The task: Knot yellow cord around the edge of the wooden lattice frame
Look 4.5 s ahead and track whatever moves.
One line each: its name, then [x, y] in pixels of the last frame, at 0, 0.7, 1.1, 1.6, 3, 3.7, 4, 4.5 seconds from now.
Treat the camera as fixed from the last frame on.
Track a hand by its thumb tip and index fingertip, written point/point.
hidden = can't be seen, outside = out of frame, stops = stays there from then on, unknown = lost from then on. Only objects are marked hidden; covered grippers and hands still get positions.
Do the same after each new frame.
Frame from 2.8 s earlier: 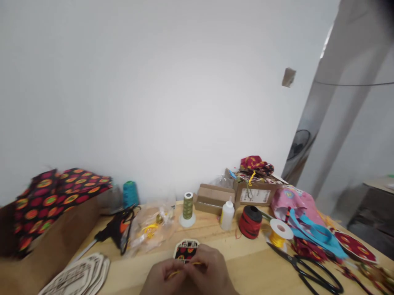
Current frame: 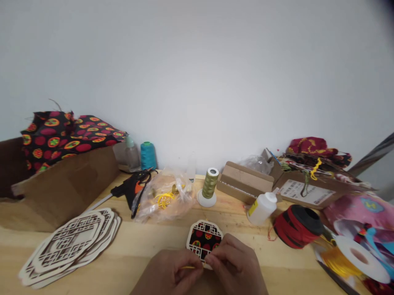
left hand: [199, 267]/[206, 278] [201, 267]/[209, 281] [200, 267]/[207, 275] [203, 270]/[211, 278] [202, 268]/[207, 270] [201, 268]/[202, 282] [195, 270]/[203, 284] [198, 267]/[209, 279]
right hand: [211, 255]/[209, 264] [208, 258]/[206, 268] [206, 262]/[205, 265] [206, 260]/[203, 265] [208, 256]/[206, 263] [203, 268]/[202, 274] [202, 255]/[202, 265] [202, 259]/[200, 264]

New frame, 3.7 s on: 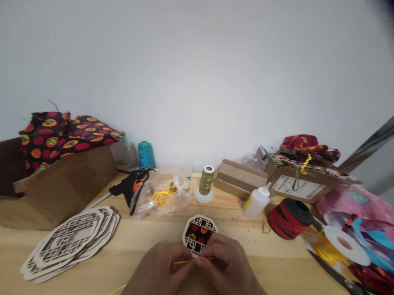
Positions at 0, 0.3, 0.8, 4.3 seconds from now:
length of yellow cord: [193, 261] [194, 260] [193, 258] [196, 252]
left hand: [197, 258]/[198, 272] [192, 261]/[199, 273] [194, 257]/[204, 269] [197, 260]/[200, 260]
right hand: [199, 259]/[198, 265] [198, 247]/[199, 256] [198, 251]/[197, 256] [199, 264]/[189, 251]

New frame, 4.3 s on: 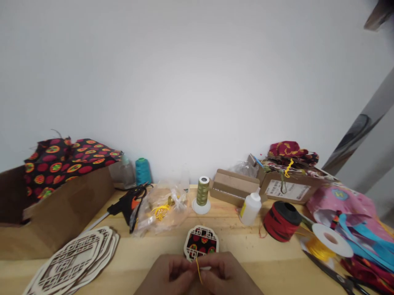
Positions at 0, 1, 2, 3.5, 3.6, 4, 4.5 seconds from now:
small wooden lattice frame with patterned fabric: [201, 246] [202, 248] [202, 248] [200, 256] [199, 255] [201, 249] [203, 245]
length of yellow cord: [198, 265] [194, 269] [194, 271] [196, 286] [195, 288] [195, 278] [200, 268]
left hand: [198, 272]/[202, 273] [200, 267]/[205, 292] [197, 274]/[199, 253] [188, 285]/[196, 271] [188, 286]/[196, 273] [190, 278]/[196, 267] [197, 273]/[201, 281]
right hand: [201, 276]/[191, 265] [201, 277]/[196, 275] [196, 271]/[191, 273] outside outside [201, 280]/[202, 286] [206, 263]/[206, 270]

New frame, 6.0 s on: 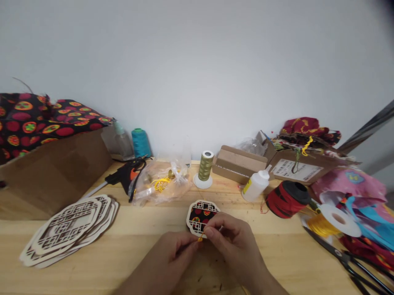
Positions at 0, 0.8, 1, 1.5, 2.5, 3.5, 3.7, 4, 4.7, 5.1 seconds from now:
left hand: [203, 240]/[214, 249] [200, 241]/[209, 259] [202, 240]/[207, 262] [200, 241]/[202, 264] [198, 239]/[202, 241] [199, 238]/[199, 250] [199, 239]/[198, 252] [198, 236]/[205, 240] stops
right hand: [207, 228]/[206, 237] [202, 239]/[199, 226] [205, 233]/[198, 234] [206, 227]/[204, 235] [207, 224]/[205, 231] [204, 229]/[204, 236] stops

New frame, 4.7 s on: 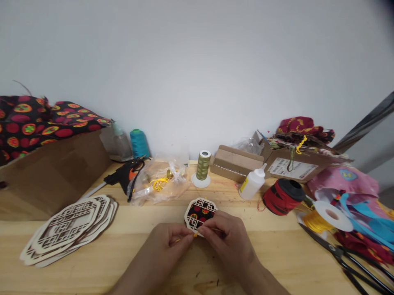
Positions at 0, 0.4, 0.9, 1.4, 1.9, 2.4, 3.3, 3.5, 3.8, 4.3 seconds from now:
left hand: [195, 234]/[203, 237] [196, 233]/[204, 235] [197, 232]/[199, 244] [196, 236]/[201, 231] [195, 232]/[201, 236] [194, 233]/[202, 240] [192, 236]/[197, 252] [194, 233]/[195, 251] [194, 235]/[193, 257] [193, 238]/[202, 246]
right hand: [202, 228]/[201, 234] [202, 228]/[201, 233] [205, 223]/[205, 232] [204, 224]/[204, 232] [205, 223]/[204, 230] [203, 226]/[201, 234] [205, 224]/[204, 232] [206, 222]/[205, 229] [206, 222]/[205, 229] [210, 216]/[208, 236]

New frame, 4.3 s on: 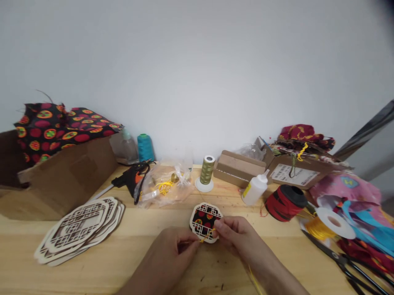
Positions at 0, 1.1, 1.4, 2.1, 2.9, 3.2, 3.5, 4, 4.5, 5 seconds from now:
small wooden lattice frame with patterned fabric: [206, 222] [208, 219] [208, 218] [207, 217] [206, 225] [207, 231] [206, 232] [205, 233] [204, 227] [205, 224]
length of yellow cord: [201, 241] [199, 233] [200, 233] [198, 230] [204, 247] [206, 253] [206, 253] [206, 261] [204, 248] [203, 237]
left hand: [199, 242]/[207, 249] [201, 234]/[204, 238] [201, 233]/[203, 236] [199, 232]/[201, 232] [206, 247]/[203, 237] [202, 245]/[201, 241] [198, 247]/[201, 242] [200, 259]/[208, 250] [203, 251]/[202, 256] [205, 240]/[209, 254]
right hand: [215, 219]/[213, 239] [206, 238]/[201, 242] [206, 238]/[201, 241] [206, 238]/[198, 237] [207, 245]/[207, 246] [244, 252]/[241, 254] unknown

